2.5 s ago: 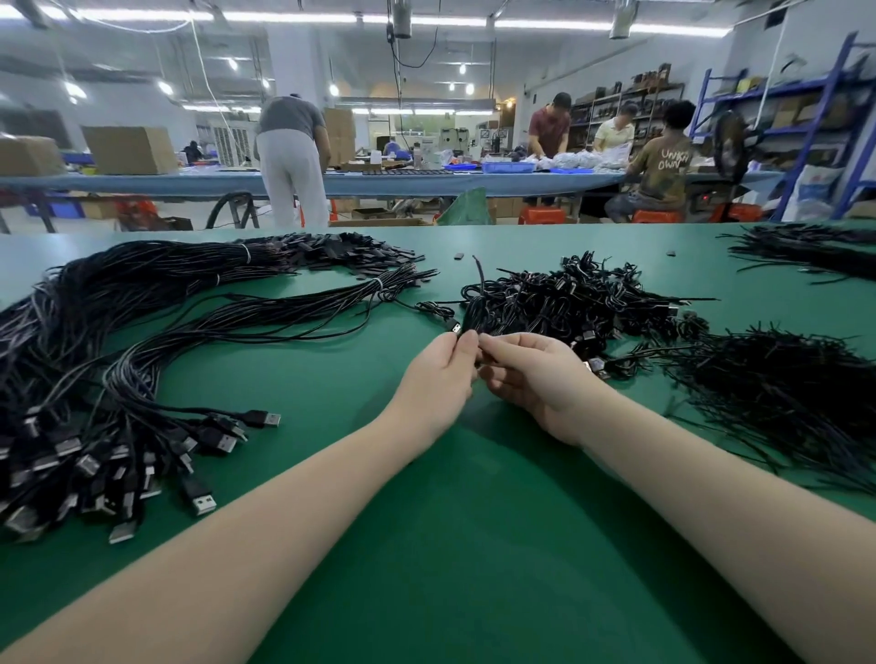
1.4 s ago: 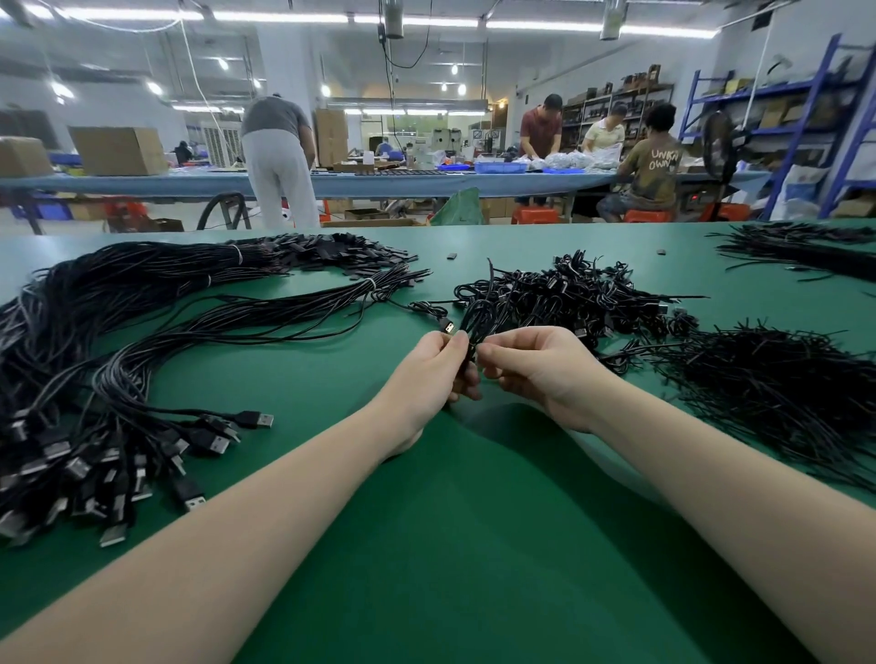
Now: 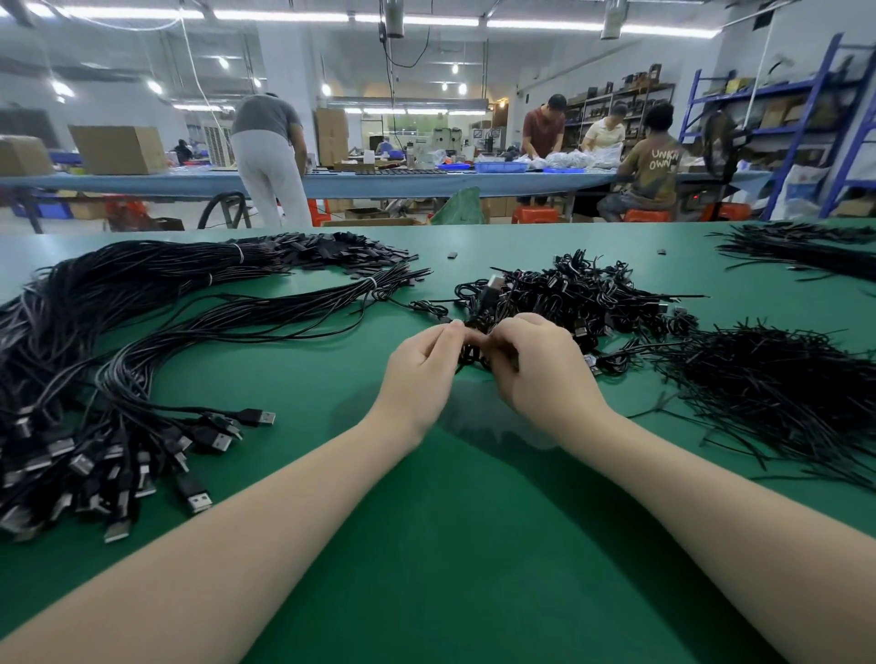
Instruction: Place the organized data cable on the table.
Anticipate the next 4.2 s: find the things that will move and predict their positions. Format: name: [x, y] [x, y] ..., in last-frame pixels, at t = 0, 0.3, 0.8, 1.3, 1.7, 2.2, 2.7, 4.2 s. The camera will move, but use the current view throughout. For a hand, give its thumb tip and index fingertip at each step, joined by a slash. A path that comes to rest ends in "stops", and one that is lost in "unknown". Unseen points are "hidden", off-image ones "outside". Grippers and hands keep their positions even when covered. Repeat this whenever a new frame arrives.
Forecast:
black USB cable: [475, 335] [479, 348] [468, 344] [473, 353] [469, 326] [464, 354] [467, 346] [493, 353]
tied bundle of long black USB cables: [200, 326] [200, 326] [200, 326] [200, 326] [200, 326] [200, 326] [200, 326] [227, 313]
left hand: [455, 321]/[494, 341] [455, 342]/[481, 330] [470, 328]/[470, 338] [463, 364]/[493, 333] [474, 332]/[469, 334] [450, 348]/[475, 332] [469, 330]/[482, 368] [266, 206]/[279, 210]
right hand: [492, 339]/[497, 351] [499, 342]/[499, 344] [499, 328]/[503, 337] [496, 338]/[500, 345] [489, 341]/[493, 349] [487, 342]/[491, 347] [492, 336]/[496, 346] [482, 357]/[476, 339]

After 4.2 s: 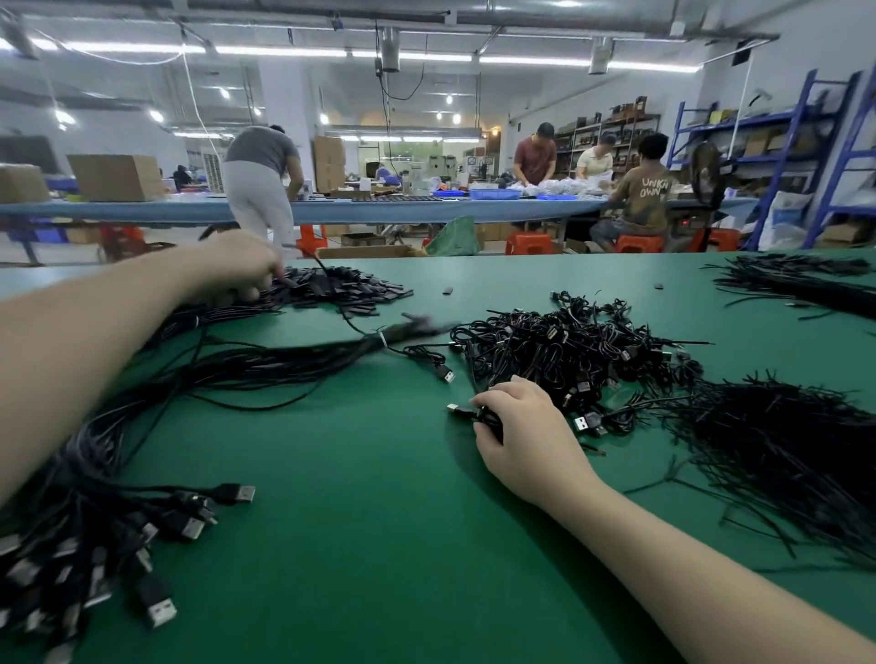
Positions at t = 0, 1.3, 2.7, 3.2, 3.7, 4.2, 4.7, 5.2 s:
black USB cable: [490, 419] [514, 430] stops
black USB cable: [308, 260] [449, 306] [448, 315] [441, 378] [444, 304] [400, 367] [343, 299] [410, 321]
tied bundle of long black USB cables: [205, 372] [197, 458] [171, 408] stops
left hand: [252, 255]/[266, 258] [371, 353]/[382, 371] [440, 337]/[453, 318] [390, 221]/[443, 258] [415, 289]/[446, 334] [440, 337]/[455, 406] [308, 173]/[362, 181] [408, 266]/[452, 297]
right hand: [478, 416]/[472, 396] [617, 217]/[607, 224] [465, 305]/[462, 315] [406, 336]/[382, 360] [453, 292]/[431, 332] [440, 322]/[457, 358] [395, 405]/[384, 450] [423, 335]/[410, 377]

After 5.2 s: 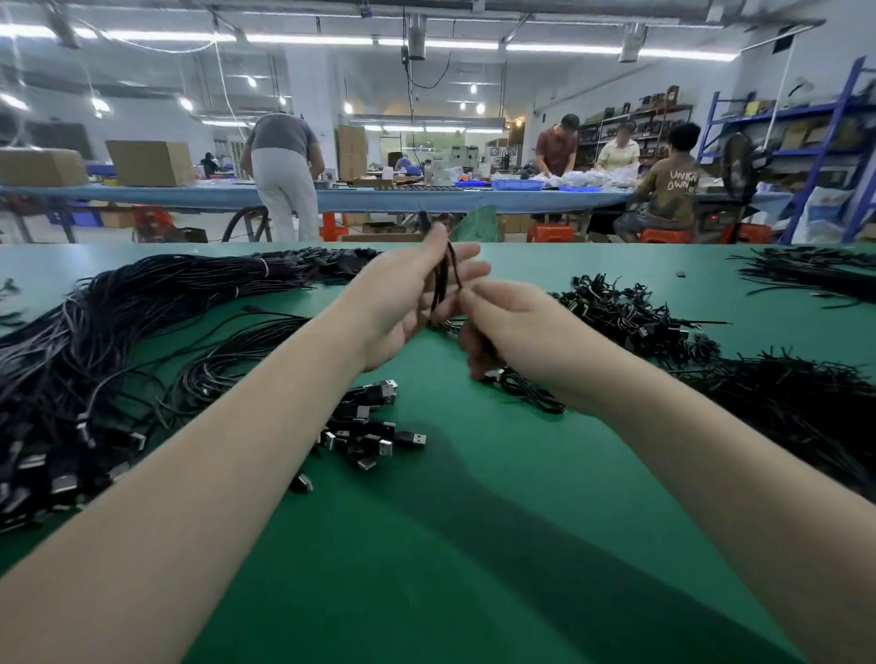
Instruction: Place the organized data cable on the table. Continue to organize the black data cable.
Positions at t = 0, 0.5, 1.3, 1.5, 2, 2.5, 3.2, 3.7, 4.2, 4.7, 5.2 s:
black USB cable: [443, 278] [448, 310] [464, 317] [469, 334] [496, 380] [525, 402] [403, 388] [389, 342] [436, 354] [430, 353] [456, 389]
black twist tie: hidden hidden hidden hidden hidden hidden hidden [690, 316] [732, 331] [549, 307] [462, 406]
left hand: [442, 229]/[481, 259] [449, 257]/[463, 273] [467, 277]/[489, 299] [471, 295]/[497, 318] [467, 371]/[490, 346] [523, 405]/[510, 416] [392, 391]/[375, 420] [384, 353]/[367, 385] [430, 361]/[413, 395] [438, 363]/[414, 395] [461, 393]/[437, 395]
right hand: [455, 291]/[443, 326] [462, 305]/[451, 326] [448, 329]/[459, 359] [452, 348]/[469, 370] [493, 379]/[507, 394] [573, 397]/[564, 357] [779, 411]/[805, 418] [696, 307]/[697, 301] [723, 309]/[724, 309] [548, 299]/[544, 283] [470, 374]/[465, 370]

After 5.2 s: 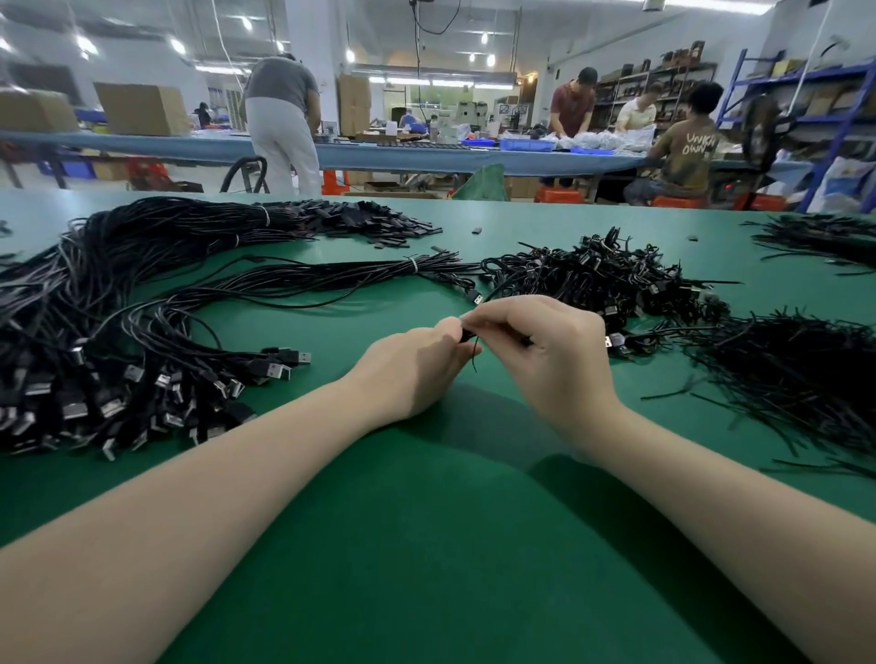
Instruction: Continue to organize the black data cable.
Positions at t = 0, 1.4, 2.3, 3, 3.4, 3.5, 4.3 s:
black USB cable: [465, 335] [484, 317] [487, 350] [482, 333] [498, 336] [504, 321] [494, 330]
black twist tie: [472, 350] [487, 330] [492, 335] [490, 325] [502, 329] [509, 321] [501, 328]
left hand: [469, 341]/[445, 344] [477, 321]/[472, 351] [489, 311]/[484, 383] [461, 308]/[495, 319] [492, 340]/[500, 312] [497, 339]/[505, 320] [489, 335]/[497, 311]
right hand: [481, 318]/[477, 313] [487, 330]/[484, 336] [500, 333]/[497, 340] [505, 326]/[510, 337] [518, 326]/[518, 330] [519, 324]/[522, 328] [514, 331]/[513, 334]

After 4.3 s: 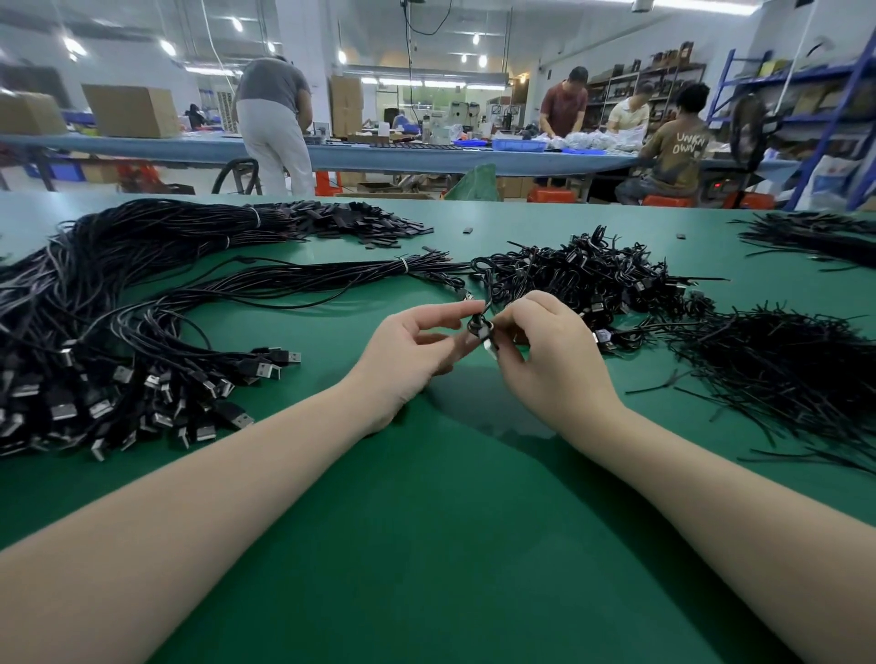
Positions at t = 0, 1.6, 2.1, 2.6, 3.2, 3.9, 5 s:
tied bundle of long black USB cables: [216, 288] [202, 291] [197, 292] [170, 301] [165, 308] [190, 296] [223, 293]
left hand: [477, 333]/[484, 309] [168, 359]/[197, 319] [169, 352]/[217, 319] [134, 308]/[149, 292] [110, 199]/[107, 224] [206, 346]/[177, 337] [228, 329]/[200, 346]
right hand: [501, 329]/[501, 332] [427, 297]/[415, 266] [300, 244]/[320, 243] [325, 380]/[329, 337] [390, 401]/[373, 394] stops

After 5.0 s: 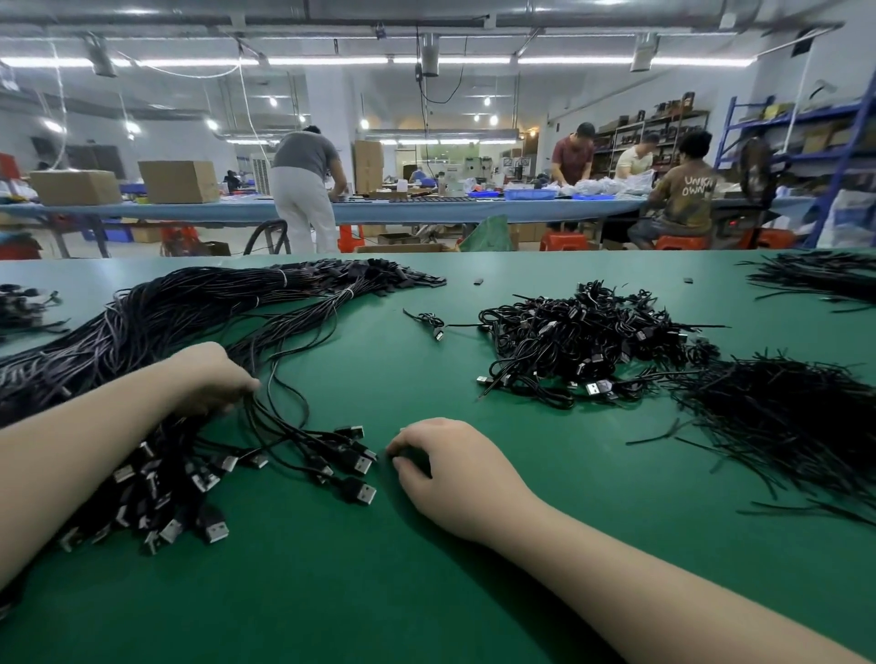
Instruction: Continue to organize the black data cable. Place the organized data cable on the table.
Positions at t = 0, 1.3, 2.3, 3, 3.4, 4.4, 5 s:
black USB cable: hidden [489, 320] [411, 354] [407, 360] [433, 301] [449, 341] [479, 372]
left hand: [257, 386]/[231, 402] [472, 325]/[477, 336] [390, 216]/[380, 237] [438, 258]/[441, 304] [429, 233]/[478, 249] [463, 289]/[470, 303] [477, 326]/[492, 339]
right hand: [400, 453]/[384, 450] [530, 307]/[519, 319] [472, 401]/[465, 417] [472, 378]/[468, 406] [455, 366]/[439, 395] [483, 359]/[461, 376] [486, 370]/[476, 386]

